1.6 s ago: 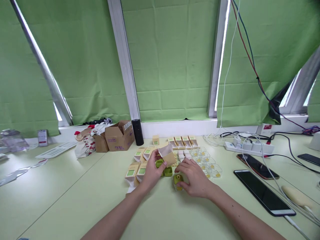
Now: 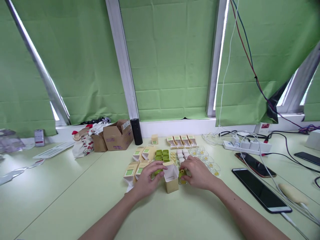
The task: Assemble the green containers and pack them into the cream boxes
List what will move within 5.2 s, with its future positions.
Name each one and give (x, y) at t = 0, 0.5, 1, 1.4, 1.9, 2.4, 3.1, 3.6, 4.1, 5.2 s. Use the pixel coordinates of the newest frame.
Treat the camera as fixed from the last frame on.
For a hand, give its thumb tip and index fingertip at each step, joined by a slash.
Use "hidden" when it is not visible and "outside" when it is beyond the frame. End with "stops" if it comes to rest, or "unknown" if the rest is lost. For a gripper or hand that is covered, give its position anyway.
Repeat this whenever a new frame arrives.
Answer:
clear container with green lid: (182, 177) (182, 176) (183, 176) (182, 164) (173, 163) (173, 165) (172, 174) (172, 176) stops
left hand: (164, 171)/(167, 171) (164, 169)/(164, 164) (164, 175)/(164, 162) (164, 176)/(165, 162) (167, 173)/(167, 161) stops
right hand: (184, 177)/(182, 174) (183, 177)/(182, 174) (187, 180)/(183, 174) (186, 167)/(183, 160) (178, 166)/(174, 157) (178, 169)/(173, 160) (178, 178)/(175, 173) (177, 179)/(173, 178) (174, 173)/(173, 177) (180, 165)/(177, 166)

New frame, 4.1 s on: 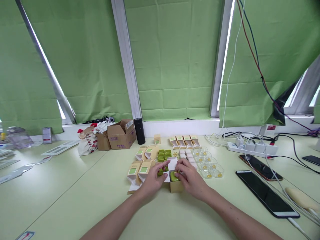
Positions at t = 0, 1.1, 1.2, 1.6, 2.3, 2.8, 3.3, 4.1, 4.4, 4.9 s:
left hand: (169, 174)/(169, 161) (169, 171)/(170, 160) (169, 170)/(170, 160) (169, 170)/(171, 161) (173, 170)/(170, 162) (174, 171)/(170, 162) (175, 171)/(170, 162) (174, 171)/(170, 162) (174, 171)/(168, 163) (175, 172)/(171, 170)
right hand: (178, 173)/(176, 176) (183, 165)/(180, 166) (183, 164)/(180, 164) (184, 166)/(182, 160) (183, 170)/(181, 162) (180, 170)/(180, 164) (178, 170)/(179, 164) (176, 173)/(177, 165) stops

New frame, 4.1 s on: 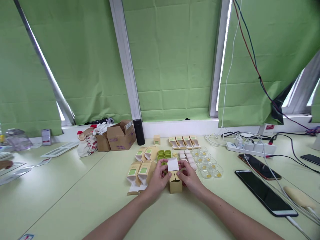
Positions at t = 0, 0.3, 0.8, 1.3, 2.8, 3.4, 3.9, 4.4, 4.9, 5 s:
left hand: (174, 172)/(169, 162) (174, 171)/(168, 163) (174, 172)/(171, 171) (175, 173)/(172, 172) (173, 175)/(173, 171) (173, 177)/(173, 171) (170, 171)/(170, 169) (168, 170)/(168, 170) (177, 184)/(179, 168) (179, 185)/(181, 170)

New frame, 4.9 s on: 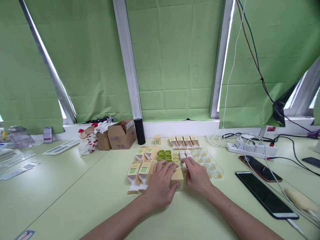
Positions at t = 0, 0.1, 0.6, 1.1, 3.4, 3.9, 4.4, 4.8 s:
cream cardboard box: (178, 179) (178, 178) (179, 179) (165, 138) (158, 141) stops
left hand: (177, 183)/(180, 168) (180, 185)/(182, 170) (178, 184)/(177, 176) (163, 141)/(167, 135) (160, 143)/(159, 139) (154, 146)/(154, 139) (150, 149)/(153, 142) (151, 146)/(153, 139)
right hand: (191, 173)/(182, 165) (191, 173)/(182, 164) (192, 173)/(182, 162) (191, 172)/(182, 162) (185, 173)/(178, 164) stops

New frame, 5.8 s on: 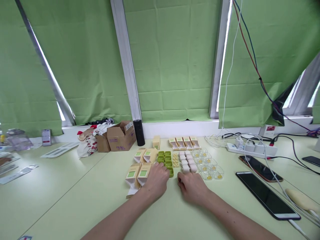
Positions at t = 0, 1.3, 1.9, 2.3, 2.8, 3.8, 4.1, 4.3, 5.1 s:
green square lid: hidden (177, 166) (176, 163) (176, 164) (175, 165) (177, 170) (170, 163) stops
right hand: (182, 183)/(182, 184) (180, 172)/(178, 162) (183, 170)/(179, 158) (182, 171)/(177, 160) (179, 171)/(176, 160) (178, 171)/(176, 161) (182, 169)/(177, 164) (182, 174)/(175, 170) (181, 177)/(176, 172)

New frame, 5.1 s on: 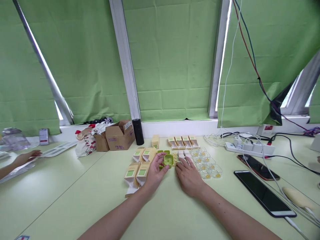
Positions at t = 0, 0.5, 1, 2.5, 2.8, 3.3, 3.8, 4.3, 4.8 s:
green square lid: (169, 160) (167, 159) (170, 161) (172, 163) (172, 163) (173, 164) (175, 166) (175, 169) (175, 169)
left hand: (171, 164)/(166, 155) (170, 163)/(165, 154) (171, 166)/(167, 156) (174, 168)/(170, 159) (174, 168)/(170, 159) (175, 170)/(171, 160) (176, 172)/(173, 161) (177, 175)/(176, 164) (176, 177)/(177, 165)
right hand: (180, 176)/(175, 171) (181, 168)/(179, 170) (180, 163)/(180, 163) (182, 163)/(182, 161) (180, 164)/(181, 162) (179, 166)/(178, 164) (181, 168)/(176, 166) (182, 169)/(177, 169) (181, 169)/(177, 170)

